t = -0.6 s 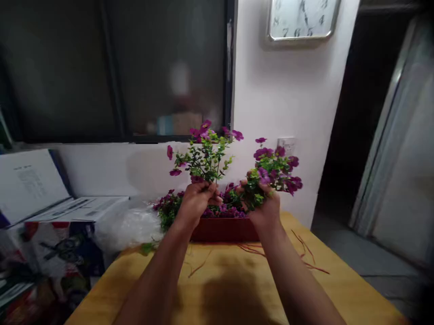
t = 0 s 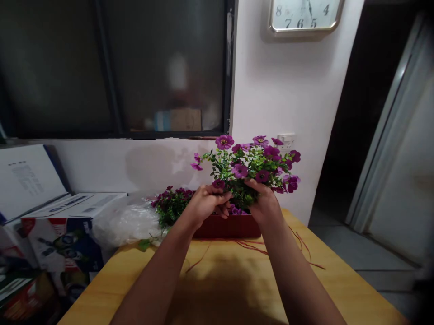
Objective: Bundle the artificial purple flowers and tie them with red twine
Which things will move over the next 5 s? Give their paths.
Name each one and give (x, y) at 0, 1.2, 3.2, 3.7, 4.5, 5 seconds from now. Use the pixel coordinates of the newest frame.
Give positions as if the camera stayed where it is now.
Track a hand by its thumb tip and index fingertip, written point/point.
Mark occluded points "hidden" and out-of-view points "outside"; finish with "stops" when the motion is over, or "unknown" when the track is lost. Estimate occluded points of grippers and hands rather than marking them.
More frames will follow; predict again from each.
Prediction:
bunch of artificial purple flowers: (227, 166) (230, 171) (202, 157) (214, 164) (220, 166) (226, 173)
bunch of artificial purple flowers: (270, 169) (272, 172) (245, 175) (249, 174) (254, 173) (253, 178)
left hand: (237, 194)/(230, 202) (238, 196)/(233, 204) (221, 182)/(217, 184) (228, 191)/(223, 195) (224, 193)/(223, 199) (223, 200)/(220, 207)
right hand: (246, 180)/(247, 180) (242, 187)/(240, 185) (234, 185)/(228, 183) unknown

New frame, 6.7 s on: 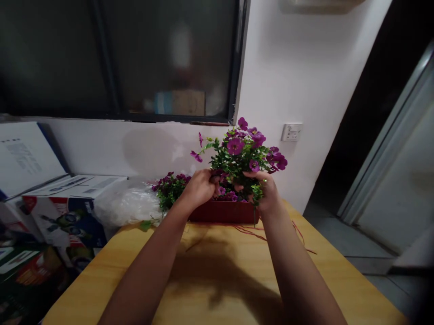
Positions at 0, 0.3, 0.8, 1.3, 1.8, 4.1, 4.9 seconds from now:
bunch of artificial purple flowers: (227, 153) (212, 142) (204, 132) (187, 125) (162, 131) (224, 148) (227, 146)
bunch of artificial purple flowers: (260, 164) (252, 164) (261, 162) (267, 157) (266, 158) hidden (257, 162)
left hand: (218, 182)/(218, 188) (214, 174)/(217, 175) (217, 163)/(215, 168) (209, 156)/(208, 157) (196, 155)/(193, 152) (233, 176)/(229, 183) (240, 179)/(231, 185)
right hand: (245, 174)/(245, 172) (239, 176)/(239, 175) (249, 167)/(248, 168) stops

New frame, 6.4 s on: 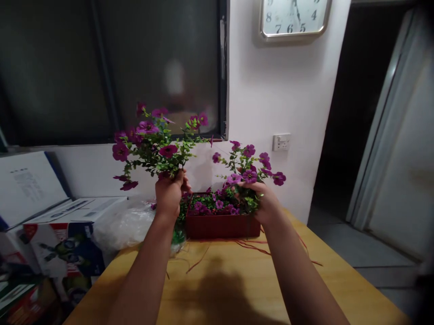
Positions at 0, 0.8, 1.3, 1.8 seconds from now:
bunch of artificial purple flowers: (157, 148) (211, 162) (215, 165) (217, 169)
bunch of artificial purple flowers: (250, 172) hidden hidden (259, 178)
left hand: (187, 171)/(185, 172) (226, 187)/(224, 197) (232, 193)/(231, 197) (233, 199)/(229, 201)

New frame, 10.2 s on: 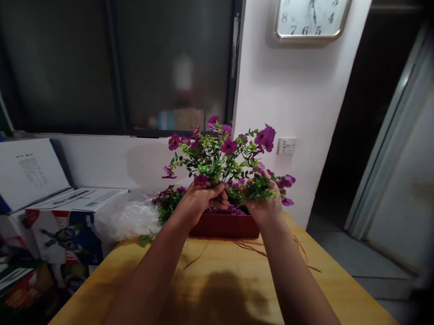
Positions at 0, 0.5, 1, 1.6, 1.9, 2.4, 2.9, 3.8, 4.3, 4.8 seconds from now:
bunch of artificial purple flowers: (214, 155) (211, 151) (177, 141) (184, 142) (192, 146) (192, 151) (184, 149) (165, 145) (170, 145) (167, 141)
bunch of artificial purple flowers: (266, 187) (274, 190) (267, 191) (256, 193) (266, 199) (256, 194) (288, 192) (298, 191) (296, 184) (282, 171)
left hand: (226, 186)/(228, 192) (226, 183)/(225, 188) (201, 171)/(200, 172) (209, 171)/(205, 175) (216, 176)/(210, 180) (215, 176)/(212, 179) (207, 173)/(205, 177) (197, 167)/(193, 169) (201, 169)/(197, 171) (193, 169)/(193, 169)
right hand: (264, 176)/(262, 175) (281, 172)/(269, 178) unknown

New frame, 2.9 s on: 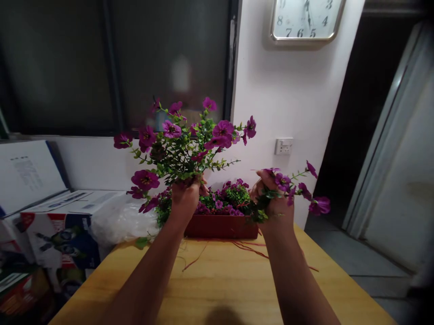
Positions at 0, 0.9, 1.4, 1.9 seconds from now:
bunch of artificial purple flowers: (182, 150) (162, 147) (168, 146) (164, 143)
bunch of artificial purple flowers: (285, 192) (294, 191) (293, 184) (279, 172)
left hand: (205, 174)/(203, 179) (194, 168)/(191, 171) (198, 170)/(195, 172) (191, 170)/(190, 171)
right hand: (263, 176)/(261, 173) (286, 168)/(282, 169) (273, 173)/(272, 175) (265, 173)/(270, 174)

